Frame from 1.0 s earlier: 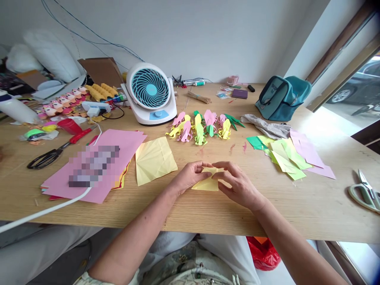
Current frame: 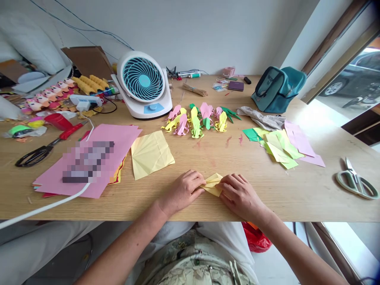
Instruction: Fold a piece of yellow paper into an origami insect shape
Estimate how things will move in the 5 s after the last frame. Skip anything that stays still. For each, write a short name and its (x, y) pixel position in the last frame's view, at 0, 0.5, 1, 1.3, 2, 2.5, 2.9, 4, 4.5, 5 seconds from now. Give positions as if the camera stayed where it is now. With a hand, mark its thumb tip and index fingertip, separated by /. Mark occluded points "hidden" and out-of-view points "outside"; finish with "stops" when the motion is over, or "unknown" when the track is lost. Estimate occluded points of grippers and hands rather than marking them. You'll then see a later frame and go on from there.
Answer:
small folded yellow origami paper: (213, 184) (215, 184) (215, 184) (214, 183) (214, 182) (214, 182) (213, 182) (213, 182) (217, 180) (221, 182)
left hand: (204, 190)/(206, 188) (206, 189)/(206, 189) (205, 187)/(206, 189) (204, 186)/(204, 189) (205, 187)/(201, 188) (204, 184)/(205, 181) (203, 182)/(205, 182) (205, 183)/(204, 182) (212, 185)/(213, 185) (215, 186)/(214, 185)
right hand: (221, 191)/(217, 190) (223, 194)/(221, 193) (219, 193)/(222, 195) (219, 190)/(220, 194) (219, 188)/(222, 193) (219, 187)/(223, 191) (221, 186)/(220, 185) (221, 186)/(217, 189) (221, 186)/(216, 188) (228, 202)/(217, 193)

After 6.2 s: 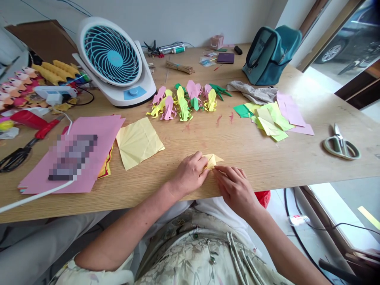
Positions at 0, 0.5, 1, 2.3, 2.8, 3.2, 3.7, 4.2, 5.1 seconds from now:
left hand: (207, 169)/(206, 169) (203, 167)/(211, 169) (210, 168)/(217, 168) (207, 171)/(218, 167) (210, 174)/(218, 168) (208, 174)/(218, 168) (208, 175)/(218, 167) (206, 173)/(218, 170) (211, 174)/(219, 160)
right hand: (220, 179)/(211, 171) (215, 175)/(207, 167) (224, 168)/(214, 163) (214, 191)/(207, 176) (213, 189)/(206, 182) (213, 188)/(204, 180) (215, 189)/(204, 181) (212, 188)/(205, 180) (214, 182)/(206, 178)

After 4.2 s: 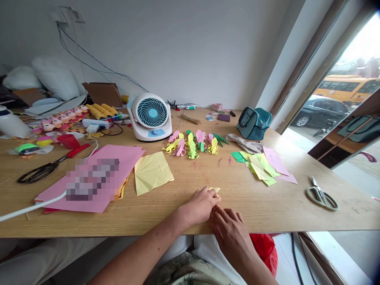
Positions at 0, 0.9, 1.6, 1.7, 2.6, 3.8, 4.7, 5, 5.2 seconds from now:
left hand: (210, 206)/(221, 204) (214, 208)/(222, 195) (214, 209)/(221, 191) (214, 210)/(221, 191) (215, 210)/(223, 191) (215, 204)/(222, 188) (213, 211)/(215, 209) (212, 212)/(215, 211) (216, 216)/(218, 206)
right hand: (215, 223)/(208, 214) (217, 217)/(210, 211) (218, 216)/(211, 204) (218, 216)/(211, 202) (220, 214)/(213, 203) (223, 212)/(212, 202) (221, 213)/(214, 200) (222, 215)/(213, 203) (222, 215)/(214, 203)

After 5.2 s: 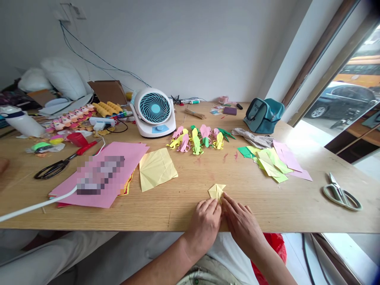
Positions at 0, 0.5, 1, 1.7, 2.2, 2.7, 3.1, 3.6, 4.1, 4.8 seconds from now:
left hand: (221, 214)/(223, 204) (229, 232)/(221, 206) (225, 234)/(221, 207) (225, 236)/(220, 207) (224, 235)/(221, 207) (225, 236)/(220, 209) (226, 239)/(220, 214) (231, 239)/(221, 213) (231, 236)/(221, 208) (212, 200)/(214, 188)
right hand: (229, 213)/(220, 201) (230, 214)/(220, 200) (230, 215)/(218, 201) (229, 213)/(217, 199) (228, 213)/(218, 205) (228, 212)/(219, 207) (229, 213)/(218, 204) (228, 214)/(218, 204) (226, 211)/(218, 203) (237, 202)/(231, 190)

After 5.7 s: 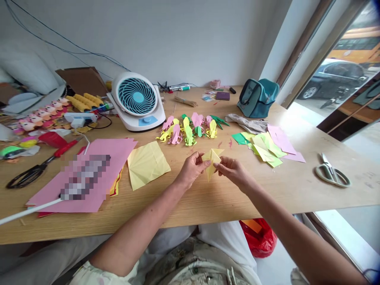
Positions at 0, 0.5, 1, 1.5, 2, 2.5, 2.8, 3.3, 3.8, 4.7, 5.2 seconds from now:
small folded yellow origami paper: (211, 162) (197, 166) (200, 163) (197, 159) (197, 163) (199, 166) (201, 167) (201, 170) (199, 170) (200, 159) (199, 160)
left hand: (213, 161)/(208, 158) (204, 163)/(201, 163) (205, 156)/(200, 162) (201, 154)/(197, 160) (202, 156)/(195, 162) (207, 161)/(197, 169) (208, 162)/(196, 170) (208, 163)/(197, 171) (207, 163)/(198, 170) (199, 154)/(201, 158) (198, 160)/(201, 159)
right hand: (212, 163)/(215, 167) (198, 166)/(207, 170) (197, 167)/(197, 179) (197, 171)/(199, 183) (196, 174)/(202, 185) (203, 160)/(206, 162) (204, 158)/(208, 163) (207, 156)/(208, 159) (213, 151)/(215, 158) (203, 160)/(208, 166) (202, 160)/(204, 167)

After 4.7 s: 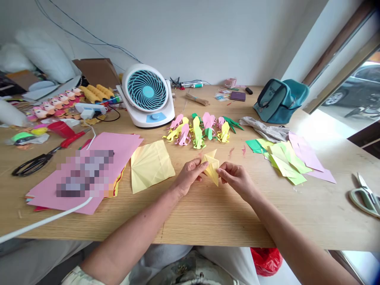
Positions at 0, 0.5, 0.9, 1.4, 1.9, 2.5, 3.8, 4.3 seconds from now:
small folded yellow origami paper: (211, 167) (210, 168) (209, 169) (213, 173) (212, 171) (212, 171) (210, 175) (211, 179)
left hand: (212, 163)/(213, 166) (209, 169)/(212, 166) (207, 170)/(211, 166) (211, 175)/(213, 172) (211, 174)/(213, 168) (208, 170)/(211, 164) (213, 168)/(207, 164) (217, 169)/(213, 165)
right hand: (216, 171)/(219, 177) (214, 169)/(215, 176) (214, 170)/(215, 176) (215, 175)/(221, 168) (221, 175)/(217, 167) (217, 174)/(220, 175) (218, 180)/(209, 167) (215, 173)/(212, 170)

